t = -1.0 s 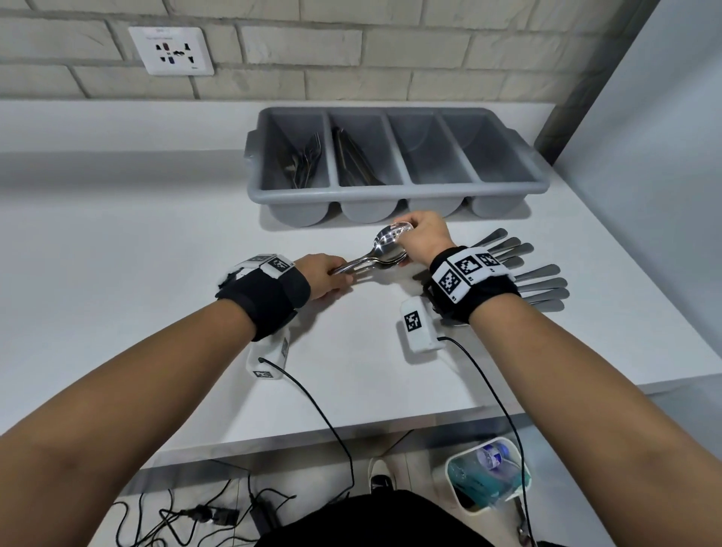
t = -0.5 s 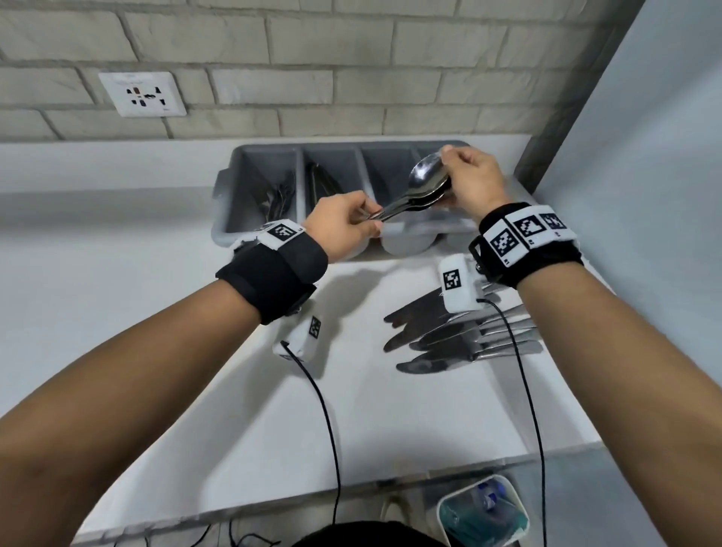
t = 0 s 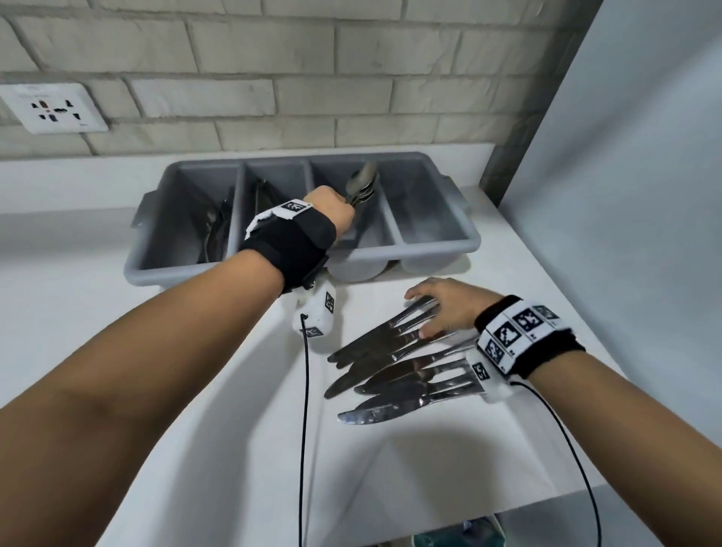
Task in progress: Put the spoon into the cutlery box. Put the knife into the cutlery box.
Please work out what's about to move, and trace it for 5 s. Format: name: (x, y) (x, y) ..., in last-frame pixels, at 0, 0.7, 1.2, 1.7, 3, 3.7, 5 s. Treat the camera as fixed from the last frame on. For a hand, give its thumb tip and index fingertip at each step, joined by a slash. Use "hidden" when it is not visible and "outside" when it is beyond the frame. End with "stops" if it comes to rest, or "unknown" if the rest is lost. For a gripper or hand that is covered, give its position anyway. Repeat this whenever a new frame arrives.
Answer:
bunch of metal spoons: (355, 194) (360, 219) (350, 225) stops
bunch of metal table knives: (389, 334) (386, 333) (390, 329) (384, 320) (379, 213) (340, 292) (310, 251)
bunch of metal table knives: (414, 386) (414, 386) (414, 386) (414, 386) (414, 386) (425, 382) (448, 302)
left hand: (351, 214)/(352, 219) (355, 243)/(365, 233) (369, 340)/(361, 326) (367, 319)/(355, 317) (406, 216)/(397, 206) (353, 266)/(348, 270) (329, 231)/(322, 252)
right hand: (419, 336)/(405, 302) (427, 337)/(412, 318) (434, 332)/(420, 320) (437, 332)/(428, 333) (406, 282)/(407, 273) (451, 390)/(437, 359) (459, 321)/(462, 329)

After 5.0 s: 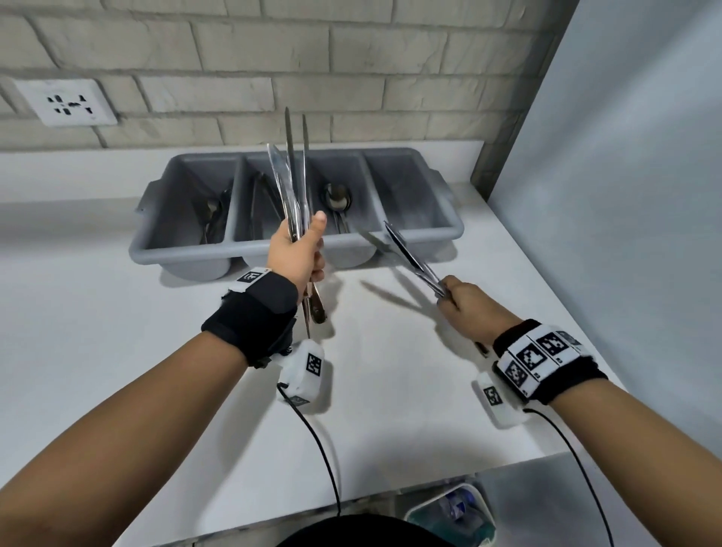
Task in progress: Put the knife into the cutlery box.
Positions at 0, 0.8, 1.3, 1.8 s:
bunch of metal table knives: (299, 220) (390, 188) (393, 192) (396, 196)
bunch of metal table knives: (429, 276) (436, 184) (424, 216) hidden
left hand: (320, 212)/(313, 230) (388, 178)/(398, 172) unknown
right hand: (442, 299)/(444, 305) (429, 196)/(424, 195) (413, 208)/(416, 201) (417, 220)/(416, 212)

